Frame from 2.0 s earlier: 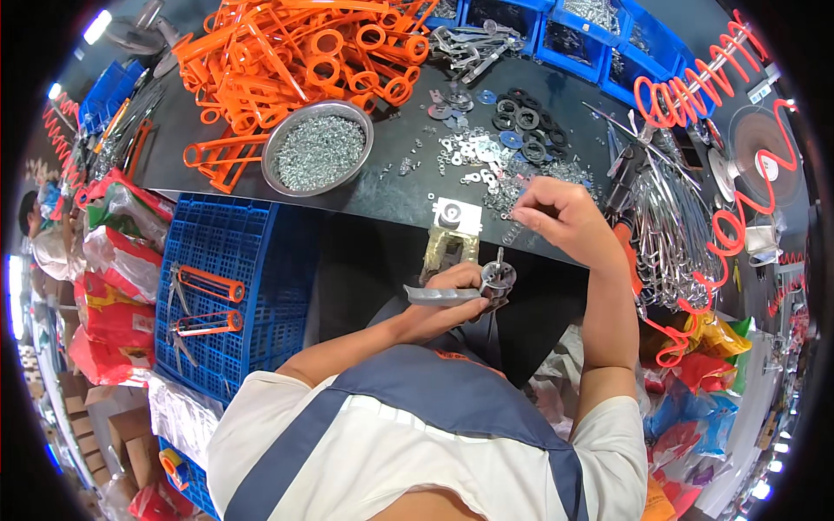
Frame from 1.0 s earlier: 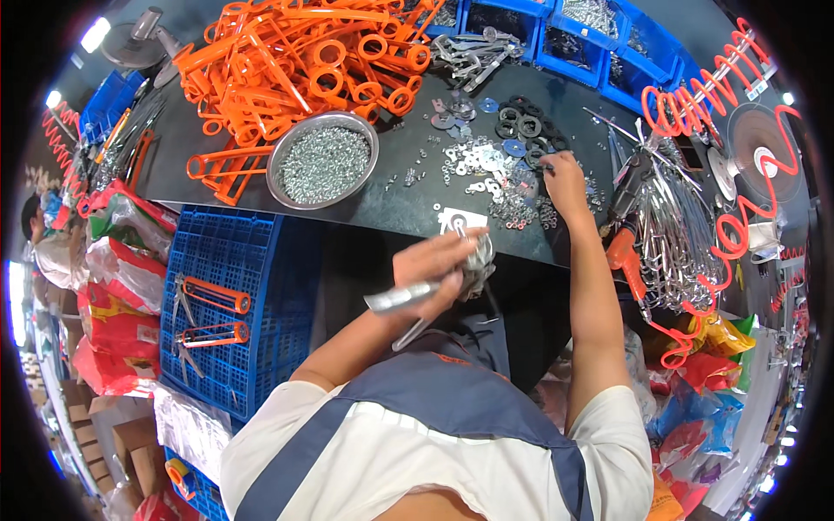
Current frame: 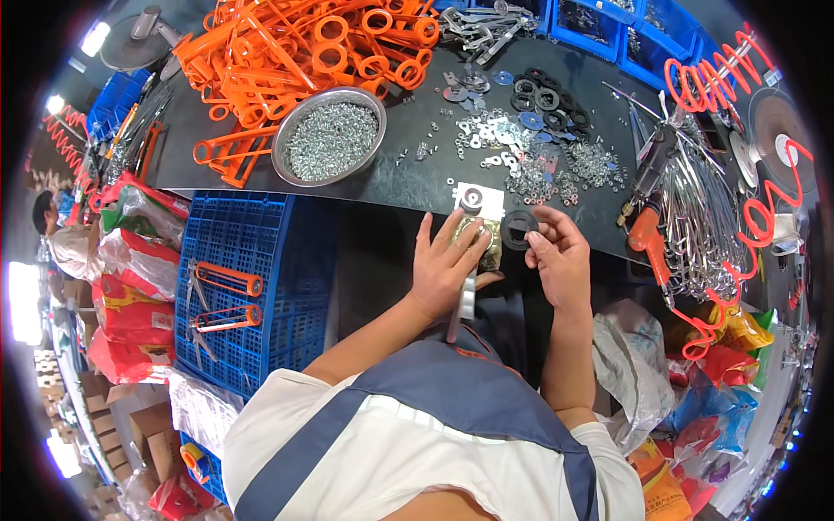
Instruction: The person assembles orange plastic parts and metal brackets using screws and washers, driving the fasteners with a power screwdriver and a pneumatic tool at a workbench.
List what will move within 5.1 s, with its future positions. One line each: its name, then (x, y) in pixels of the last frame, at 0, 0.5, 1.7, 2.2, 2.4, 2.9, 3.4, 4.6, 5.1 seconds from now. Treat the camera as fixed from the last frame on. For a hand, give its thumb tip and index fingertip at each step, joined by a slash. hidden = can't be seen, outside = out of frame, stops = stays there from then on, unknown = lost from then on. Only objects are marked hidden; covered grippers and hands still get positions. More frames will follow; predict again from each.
orange caulking gun frame: hidden hidden hidden (298, 48) (313, 60) (555, 145) (506, 167) (508, 179) (498, 171)
black ring washer: (519, 229) (482, 237) (477, 241) (477, 241) (477, 241) hidden hidden hidden hidden
left hand: (495, 275)/(485, 238) (463, 266)/(465, 239) (384, 119)/(371, 103) (332, 53)/(301, 62) (354, 100)/(335, 95) (474, 215)/(495, 184) (479, 256)/(483, 216) (479, 261)/(478, 218) (477, 260)/(478, 225)
right hand: (532, 233)/(532, 212) (495, 221)/(492, 221) (535, 238)/(531, 231) (531, 243)/(529, 237) (523, 225)/(517, 219) (575, 144)/(569, 107) (489, 208)/(502, 155) (508, 131)/(497, 121) (549, 142)/(556, 126)

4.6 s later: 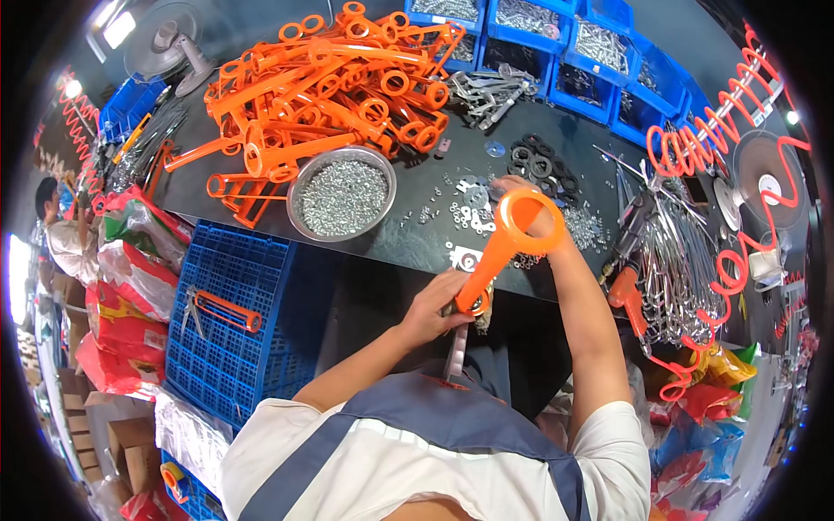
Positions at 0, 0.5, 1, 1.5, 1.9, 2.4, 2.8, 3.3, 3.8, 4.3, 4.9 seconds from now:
silver metal disc washer: hidden (547, 199) (574, 205) (473, 311) (471, 312) (477, 303) stops
orange power screwdriver: (625, 289) (625, 289) (625, 289) (625, 289) (625, 289) (623, 285) (632, 281) (613, 352) (554, 350) (564, 360) (540, 302)
left hand: (471, 318)/(472, 279) (469, 317)/(472, 286) (469, 316)/(460, 276) (472, 321)/(459, 281) (467, 325)/(466, 302) (361, 197)/(353, 177) (344, 171)/(345, 173) (407, 271)/(410, 265) (440, 300)/(447, 307) (446, 313)/(450, 315) (466, 326)/(475, 314)
right hand: (503, 197)/(494, 187) (540, 206)/(547, 192) (581, 215)/(578, 203) (484, 319)/(482, 311) (490, 320)/(483, 310) (630, 307)/(637, 286) (628, 297)/(637, 286) (604, 383)/(583, 344) (530, 379)/(523, 346) (538, 385)/(533, 362) (542, 325)/(526, 300)

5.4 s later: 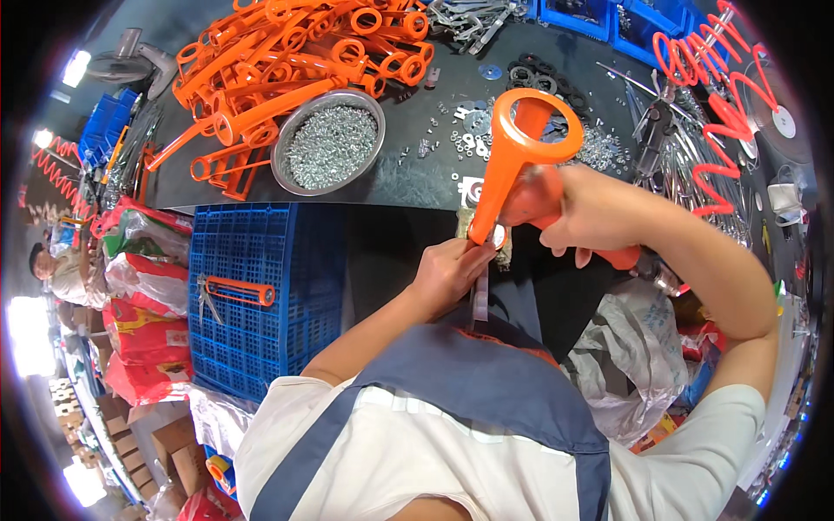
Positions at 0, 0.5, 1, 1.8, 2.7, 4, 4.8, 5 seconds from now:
metal caulking gun handle assembly: (481, 289) (481, 289) (481, 289) (481, 289) (473, 282) (477, 279) (351, 290) (421, 319)
orange caulking gun frame: (508, 163) (508, 169) (508, 169) (508, 169) (533, 163) (490, 162) (234, 208) (298, 198)
orange power screwdriver: (534, 202) (605, 291) (580, 285) (580, 291) (587, 270) (639, 202) (650, 209) (650, 209)
left hand: (487, 258)/(492, 248) (438, 261)/(455, 246) (443, 255)/(455, 251) (448, 245)/(460, 252) (487, 261)/(468, 229) (430, 195)/(421, 144) (222, 234)/(260, 191) (277, 231)/(354, 189)
right hand: (557, 239)/(532, 214) (577, 324)/(568, 286) (556, 325)/(546, 294) (552, 323)/(544, 294) (574, 297)/(569, 264) (650, 210)/(653, 193) (503, 289)/(500, 319) (483, 271)/(467, 307)

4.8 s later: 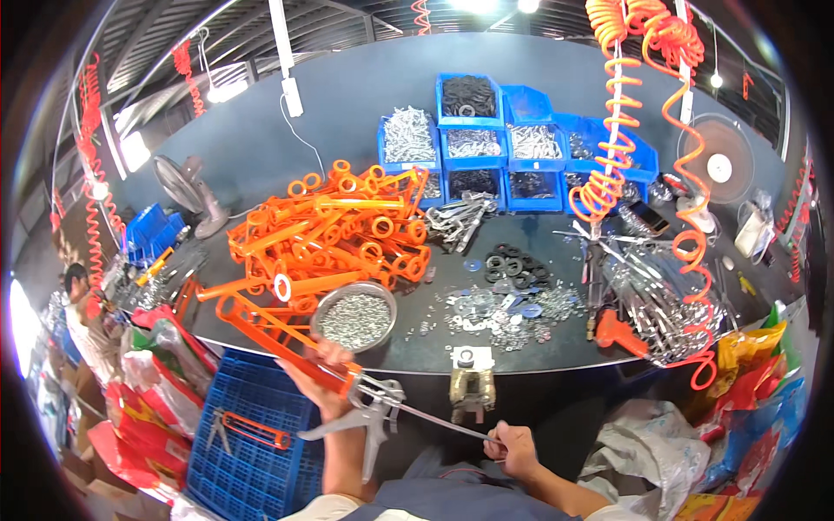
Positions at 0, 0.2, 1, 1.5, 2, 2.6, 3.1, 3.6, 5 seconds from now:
metal caulking gun handle assembly: (369, 417) (423, 433) (462, 423) (458, 413) (455, 420) (457, 416) (459, 417) (458, 419) (455, 423)
orange caulking gun frame: (287, 343) (340, 341) (463, 340) (476, 315) (472, 324) stops
black pneumatic tool: (594, 271) (594, 271) (594, 271) (594, 271) (594, 271) (594, 280) (584, 269) (576, 270) (466, 194)
left hand: (272, 358)/(309, 335) (321, 361)/(377, 339) (455, 372)/(480, 362) (468, 352)/(486, 346) (466, 363)/(484, 353) (462, 353)/(483, 351) (463, 356)/(484, 349) (467, 357)/(488, 352) (473, 356)/(488, 349)
right hand: (494, 424)/(495, 450) (472, 406)/(462, 436) (468, 352)/(468, 347) (489, 295)/(487, 280) (491, 313)/(481, 306) (583, 298)/(581, 288) (561, 278)/(569, 264) (560, 275)/(564, 273) (447, 215)/(451, 198)

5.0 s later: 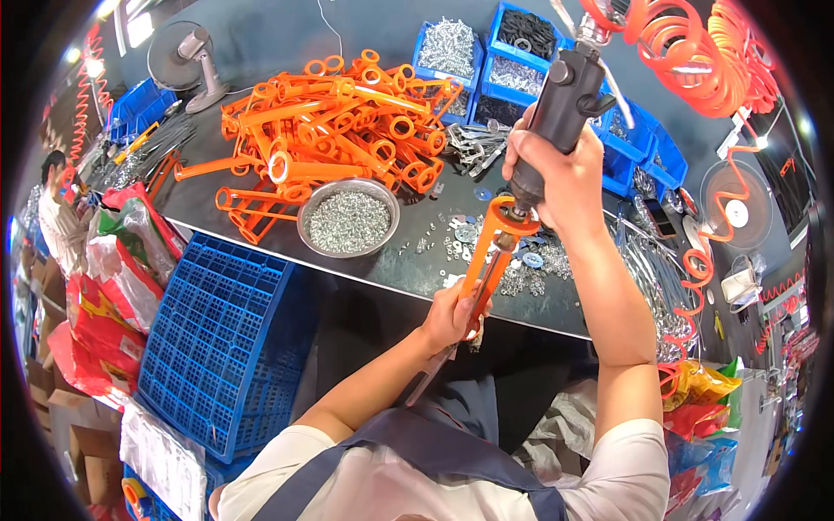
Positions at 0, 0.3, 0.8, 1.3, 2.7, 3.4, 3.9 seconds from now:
metal caulking gun handle assembly: (438, 361) (434, 363) (437, 362) (434, 363) (399, 375) (216, 361) hidden
orange caulking gun frame: (490, 260) (488, 258) (493, 258) (497, 262) (326, 263) (229, 300) (252, 352)
black pneumatic tool: (555, 124) (645, 160) (623, 213) (563, 128) (608, 257) stops
left hand: (473, 292)/(487, 289) (468, 291)/(484, 294) (485, 299)/(487, 299) (489, 297)/(491, 296) (343, 260)/(371, 259) (217, 318)/(217, 307) (338, 280)/(336, 278)
right hand: (516, 136)/(524, 121) (628, 143)/(631, 142) (607, 205)/(610, 197) (520, 144)/(529, 115) (457, 378)/(468, 328) (507, 311)/(514, 292) (558, 299)/(566, 286)

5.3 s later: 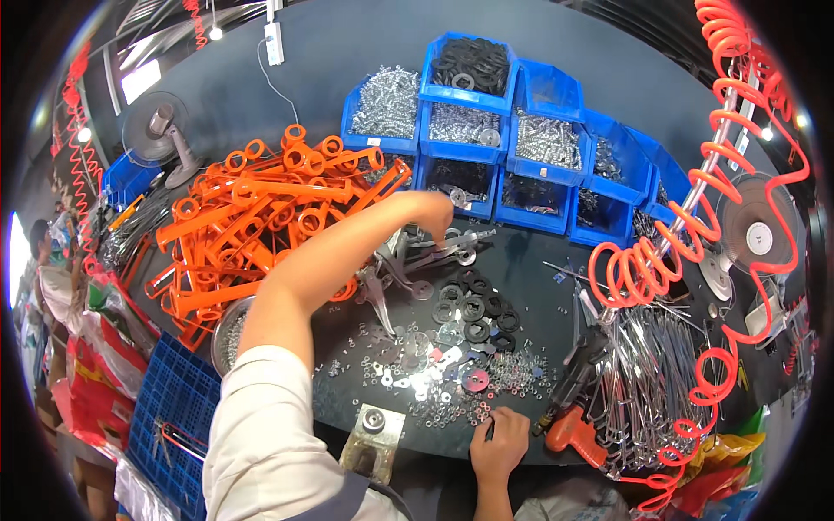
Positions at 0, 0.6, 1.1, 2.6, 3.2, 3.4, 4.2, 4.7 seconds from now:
bare metal handle bracket: (446, 208) (451, 189) (474, 231) (333, 485) (304, 487) (319, 486) (311, 484) (290, 478)
left hand: (437, 247)/(435, 236) (465, 212)/(462, 201) (471, 254)/(459, 239) (327, 476)/(322, 433) (311, 484)/(314, 450) (323, 472)/(325, 447) (325, 459)/(323, 454) (298, 454)/(299, 448)
right hand: (490, 422)/(496, 415) (486, 418)/(493, 411) (492, 416)/(497, 412) (355, 467)/(359, 471) (455, 373)/(457, 370) (417, 424)/(421, 414) (338, 479)/(332, 473) (434, 349)/(436, 344)

